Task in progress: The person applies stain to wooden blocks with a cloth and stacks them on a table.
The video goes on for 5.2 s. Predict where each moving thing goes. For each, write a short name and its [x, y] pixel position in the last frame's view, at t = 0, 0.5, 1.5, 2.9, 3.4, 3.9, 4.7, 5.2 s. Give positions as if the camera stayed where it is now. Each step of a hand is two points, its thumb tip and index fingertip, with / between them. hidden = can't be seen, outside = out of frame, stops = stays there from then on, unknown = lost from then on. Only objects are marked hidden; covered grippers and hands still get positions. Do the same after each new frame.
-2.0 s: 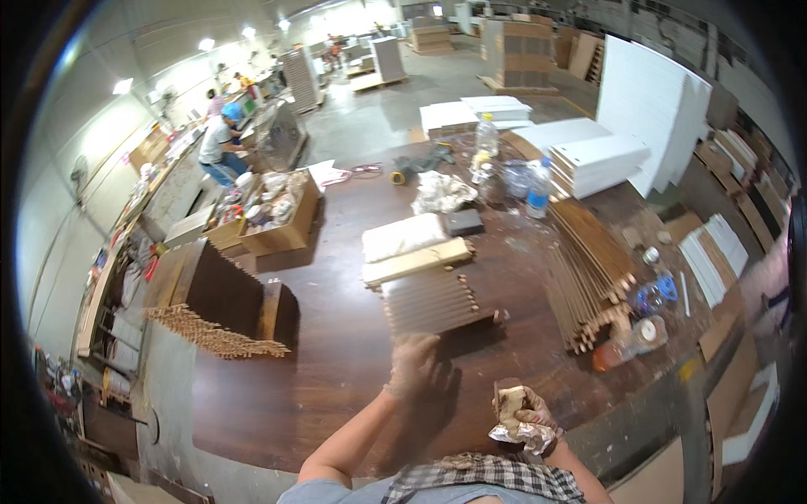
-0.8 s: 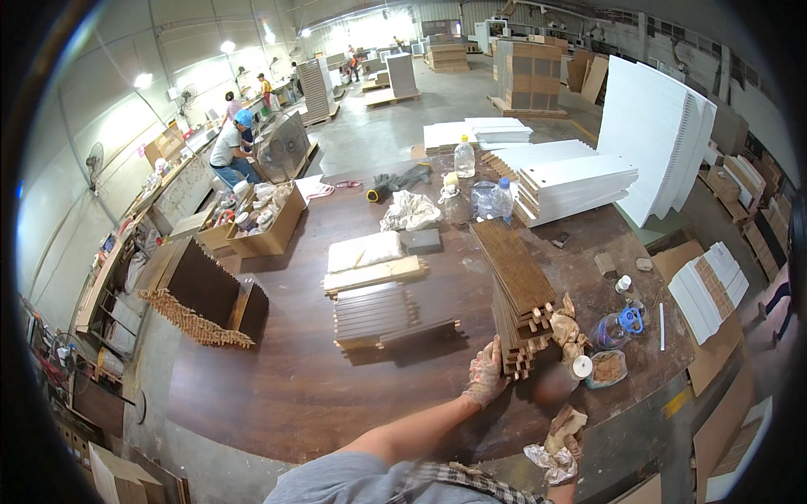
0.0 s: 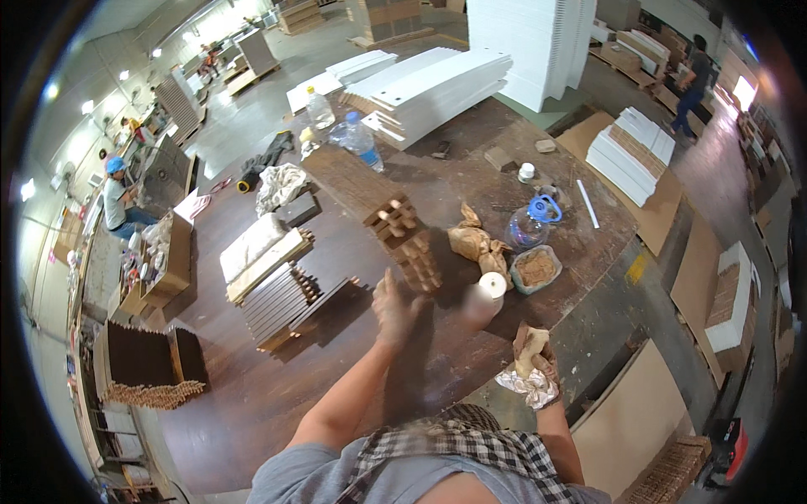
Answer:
yellow sponge pad with stained white cloth: [530, 365] [534, 366] [534, 379] [504, 324] [457, 361] [436, 376] [310, 384] [351, 350]
white-capped bottle of orange liquid: [482, 301] [477, 276] [470, 261] stops
brown wooden block with dowels: [324, 305] [324, 305] [324, 305] [324, 305] [328, 304] [339, 359] [316, 400] [311, 397]
left hand: [422, 297]/[389, 270] [487, 302]/[466, 267] [483, 283]/[455, 261] [410, 350]/[408, 330] [332, 315]/[325, 291] [311, 347]/[336, 333] [295, 402]/[306, 367] [278, 383]/[309, 369]
right hand: [542, 348]/[535, 333] [535, 359]/[538, 336] [538, 365]/[537, 348] [508, 311]/[507, 301] [461, 349]/[452, 329] [429, 369]/[424, 339] [309, 399]/[305, 354] [341, 355]/[345, 320]

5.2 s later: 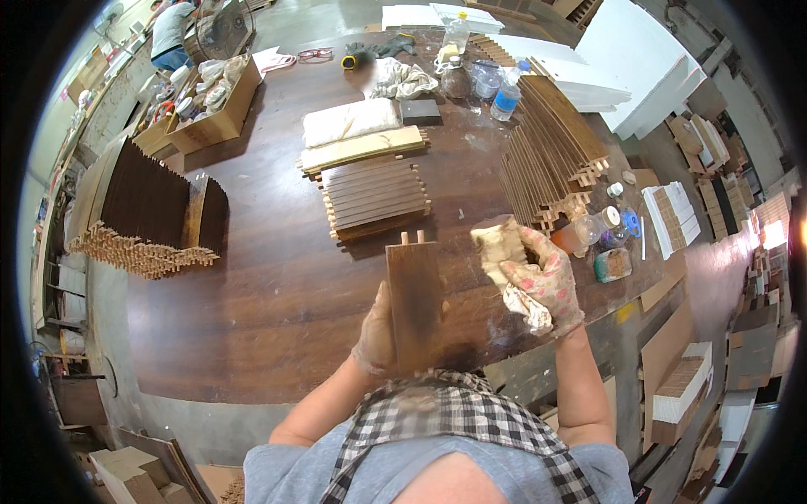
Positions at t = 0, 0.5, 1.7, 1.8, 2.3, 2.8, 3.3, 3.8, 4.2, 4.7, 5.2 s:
yellow sponge pad with stained white cloth: [507, 267] [481, 313] [436, 336] [455, 328] [423, 286] [431, 226] [512, 262] [455, 336] [441, 345] [489, 274] [475, 261]
brown wooden block with dowels: [415, 306] [415, 305] [402, 273] [401, 273] [440, 284] [430, 302] [393, 269] [392, 289] [389, 285] [415, 297] [413, 302]
left hand: [385, 280]/[430, 273] [383, 276]/[423, 271] [368, 246]/[410, 242] [367, 247]/[411, 244] [428, 283]/[444, 264] [407, 257]/[439, 249] [372, 236]/[402, 231] [355, 255]/[405, 244] [348, 249]/[395, 234] [380, 273]/[420, 256] [403, 286]/[420, 250]
right hand: [501, 268]/[505, 235] [480, 327]/[475, 280] [461, 350]/[451, 316] [474, 341]/[468, 306] [414, 296]/[441, 253] [422, 236]/[454, 186] [493, 282]/[533, 233] [471, 353]/[461, 310] [463, 361]/[449, 323] [484, 285]/[498, 235] [470, 270]/[479, 226]

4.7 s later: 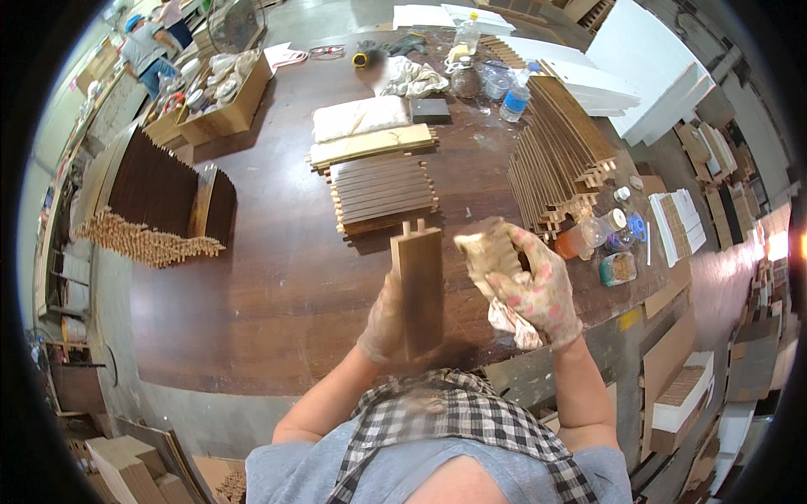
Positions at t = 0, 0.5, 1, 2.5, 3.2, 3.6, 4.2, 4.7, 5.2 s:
yellow sponge pad with stained white cloth: [494, 271] [481, 258] [434, 215] [468, 258] [442, 285] [460, 285] [452, 288] [474, 299] [492, 317]
brown wooden block with dowels: [420, 292] [417, 296] [432, 309] [347, 308] [213, 206] [206, 200] stops
brown wooden block with dowels: [390, 220] [390, 220] [390, 220] [390, 220] [390, 220] [390, 220] [390, 220] [390, 220] [404, 248]
left hand: [386, 267]/[426, 253] [409, 280]/[426, 245] [410, 265]/[448, 269] [349, 280]/[340, 262] [239, 218]/[212, 198] [218, 198]/[203, 188] [211, 227]/[200, 206] [370, 247]/[376, 215] [403, 272]/[405, 247]
right hand: [489, 282]/[504, 233] [476, 267]/[486, 224] [417, 237]/[448, 186] [460, 258]/[481, 226] [436, 292]/[449, 259] [453, 288]/[470, 257] [445, 289]/[459, 260] [478, 288]/[473, 269] [509, 306]/[494, 296]

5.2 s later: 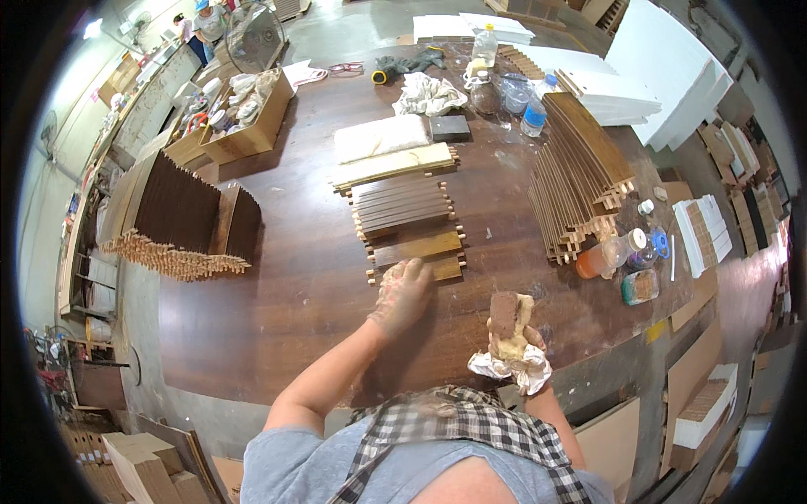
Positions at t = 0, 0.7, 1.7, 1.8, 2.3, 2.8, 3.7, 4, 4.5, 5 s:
yellow sponge pad with stained white cloth: [509, 338] [498, 316] [445, 331] [442, 334] [419, 332] [366, 385] [396, 331] [410, 373] [415, 384] [425, 336]
brown wooden block with dowels: [424, 270] [429, 272] [415, 393] [407, 395] [342, 410] [355, 405] [358, 375] [351, 369] [342, 352] [350, 362]
left hand: [424, 292]/[426, 267] [446, 280]/[433, 261] [410, 380]/[396, 346] [397, 386]/[388, 353] [318, 411]/[344, 374] [337, 413]/[352, 367] [319, 363]/[362, 339] [315, 359]/[352, 336] [304, 347]/[344, 319] [316, 356]/[358, 325]
right hand: [527, 327]/[513, 316] [487, 302]/[463, 300] [407, 341]/[389, 331] [404, 344]/[386, 334] [404, 333]/[383, 310] [368, 393]/[339, 340] [390, 336]/[373, 286] [414, 384]/[387, 347] [429, 401]/[408, 364] [419, 351]/[410, 291]

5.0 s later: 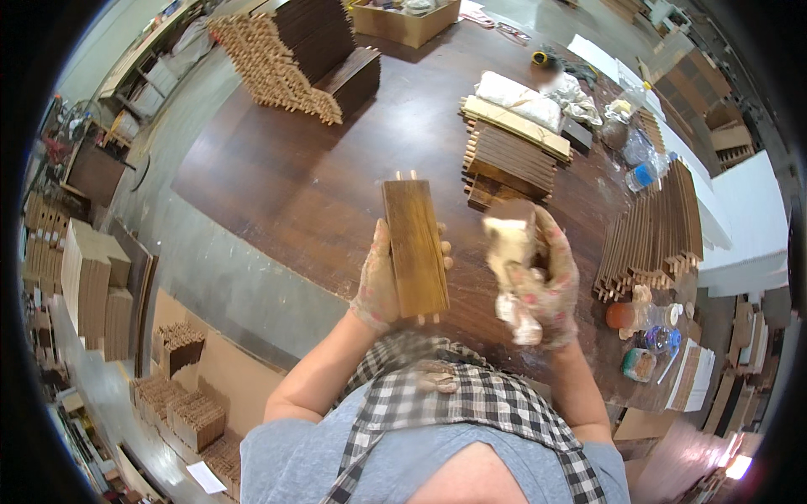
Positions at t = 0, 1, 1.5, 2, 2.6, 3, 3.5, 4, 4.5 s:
yellow sponge pad with stained white cloth: [512, 262] [417, 284] [472, 286] [428, 302] [486, 271] [481, 218] [470, 241] [474, 206] [456, 189]
brown wooden block with dowels: [415, 248] [421, 207] [398, 235] [395, 237] [411, 251] [427, 265] [427, 263] [450, 290] [459, 251]
left hand: [379, 225]/[436, 224] [395, 186]/[434, 187] [356, 199]/[413, 195] [354, 206]/[403, 197] [374, 215]/[429, 222] [396, 234]/[442, 240] [415, 235]/[438, 213] [442, 233]/[471, 229] [431, 214]/[453, 193]
right hand: [496, 273]/[525, 215] [412, 297]/[432, 249] [474, 310]/[480, 255] [448, 327]/[440, 283] [489, 285]/[497, 231] [479, 240]/[488, 184] [475, 246]/[484, 192] [461, 227]/[490, 184] [456, 196]/[487, 150]

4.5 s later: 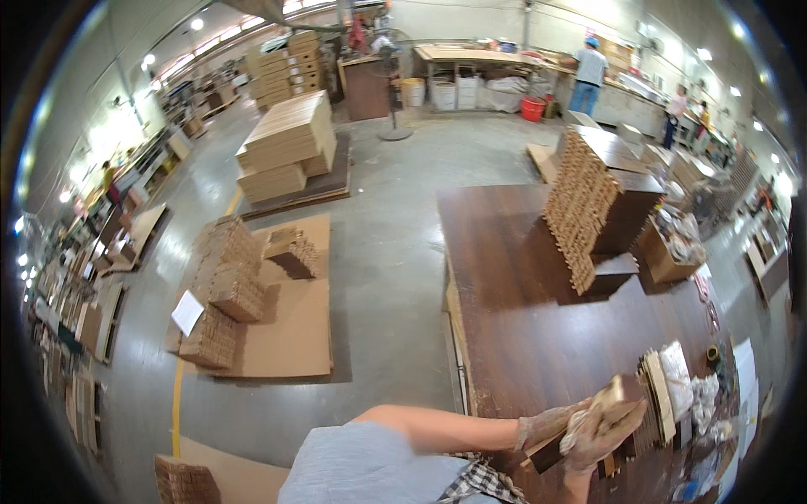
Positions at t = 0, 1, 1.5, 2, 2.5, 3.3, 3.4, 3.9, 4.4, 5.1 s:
yellow sponge pad with stained white cloth: [608, 409] [595, 332] [460, 448] [547, 467] outside [551, 492] [549, 495] [553, 482] [547, 487] outside
brown wooden block with dowels: [565, 444] [485, 442] [450, 396] [491, 415] [523, 412] [636, 269] [627, 269] stops
brown wooden block with dowels: [606, 444] [606, 444] [606, 444] [606, 444] [606, 444] [606, 444] [606, 444] [606, 444] [606, 444] [587, 468]
left hand: [579, 409]/[599, 408] [506, 391]/[528, 399] [448, 360]/[477, 364] [514, 400]/[526, 377] [507, 423]/[522, 391] [619, 287]/[631, 266] [615, 283]/[625, 266] [609, 274]/[621, 265] [620, 291]/[628, 285] [569, 469]/[590, 452]
right hand: [604, 413]/[643, 403] [588, 334]/[623, 315] [462, 449]/[496, 418] [548, 464]/[587, 433] outside/[590, 501] [552, 488]/[579, 497] [554, 490]/[577, 500] [555, 478]/[575, 488] [551, 483]/[572, 493] outside

